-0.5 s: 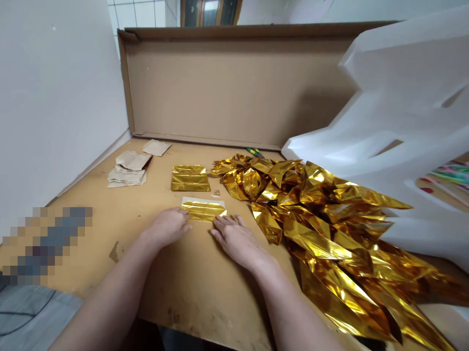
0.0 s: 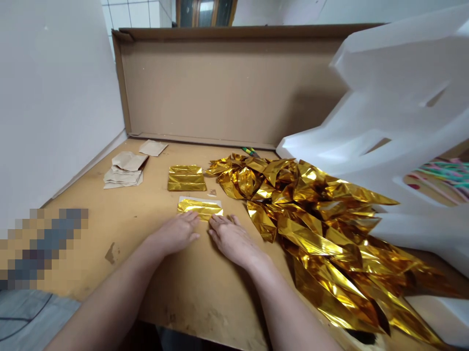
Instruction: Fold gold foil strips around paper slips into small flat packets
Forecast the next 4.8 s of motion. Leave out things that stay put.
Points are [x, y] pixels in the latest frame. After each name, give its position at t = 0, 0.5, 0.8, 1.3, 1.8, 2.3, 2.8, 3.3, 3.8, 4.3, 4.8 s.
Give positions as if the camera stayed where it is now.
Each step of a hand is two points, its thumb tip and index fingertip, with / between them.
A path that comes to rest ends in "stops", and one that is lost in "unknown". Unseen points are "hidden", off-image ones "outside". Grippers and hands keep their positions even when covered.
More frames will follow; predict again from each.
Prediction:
left hand: [198, 234]/[201, 221] [184, 226]/[187, 219] [185, 226]/[187, 220] [198, 229]/[201, 216] [183, 229]/[185, 221] [182, 227]/[184, 222] [201, 230]/[203, 214] [182, 218]/[181, 222] [181, 215]/[180, 221] [180, 215]/[186, 195] [177, 212]/[181, 193]
right hand: [211, 229]/[207, 225] [195, 228]/[193, 218] [197, 234]/[198, 218] [219, 230]/[216, 223] [219, 227]/[216, 226] [186, 235]/[188, 218] [213, 226]/[215, 232] [214, 224]/[218, 233] [218, 219]/[218, 201] [218, 222]/[213, 200] [218, 220]/[211, 202]

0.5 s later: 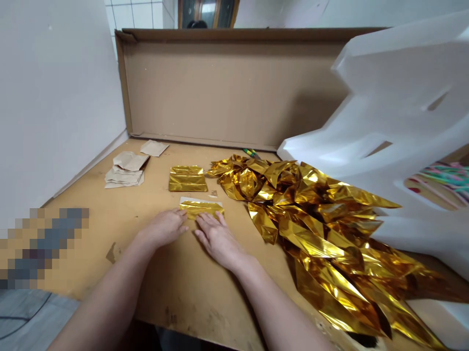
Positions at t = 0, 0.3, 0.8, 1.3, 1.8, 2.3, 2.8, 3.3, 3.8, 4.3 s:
left hand: [185, 227]/[187, 220] [185, 226]/[187, 221] [199, 230]/[202, 217] [184, 229]/[186, 221] [183, 227]/[184, 223] [202, 230]/[203, 215] [183, 218]/[182, 222] [181, 215]/[180, 221] [181, 215]/[187, 195] [177, 213]/[182, 194]
right hand: [196, 229]/[193, 219] [197, 234]/[199, 218] [220, 231]/[216, 224] [220, 228]/[217, 227] [187, 236]/[189, 219] [214, 227]/[216, 232] [215, 225]/[218, 234] [219, 220]/[219, 202] [219, 223]/[214, 201] [219, 221]/[211, 203]

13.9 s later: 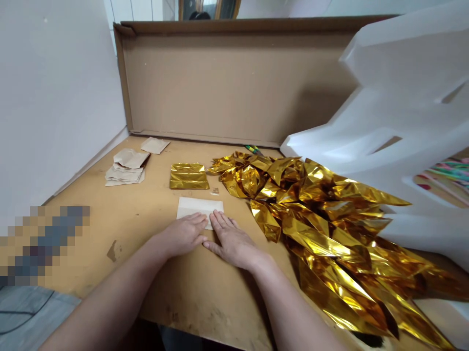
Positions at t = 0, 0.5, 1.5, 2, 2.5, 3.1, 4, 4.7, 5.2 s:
gold foil sheet with paper backing: [201, 210] [200, 209] [202, 216] [201, 210] [201, 209] [201, 213] [203, 220] stops
left hand: [205, 237]/[211, 224] [204, 239]/[216, 221] [169, 184]/[199, 190] [217, 248]/[209, 218] [220, 255]/[210, 217] [195, 224]/[193, 220] [187, 221]/[187, 224] [187, 219]/[191, 203] [186, 219]/[192, 203]
right hand: [202, 241]/[209, 215] [193, 247]/[201, 211] [193, 245]/[204, 214] [204, 247]/[207, 214] [203, 245]/[205, 215] [205, 234]/[210, 219] [220, 225]/[219, 231] [219, 225]/[215, 200] [220, 225]/[212, 201]

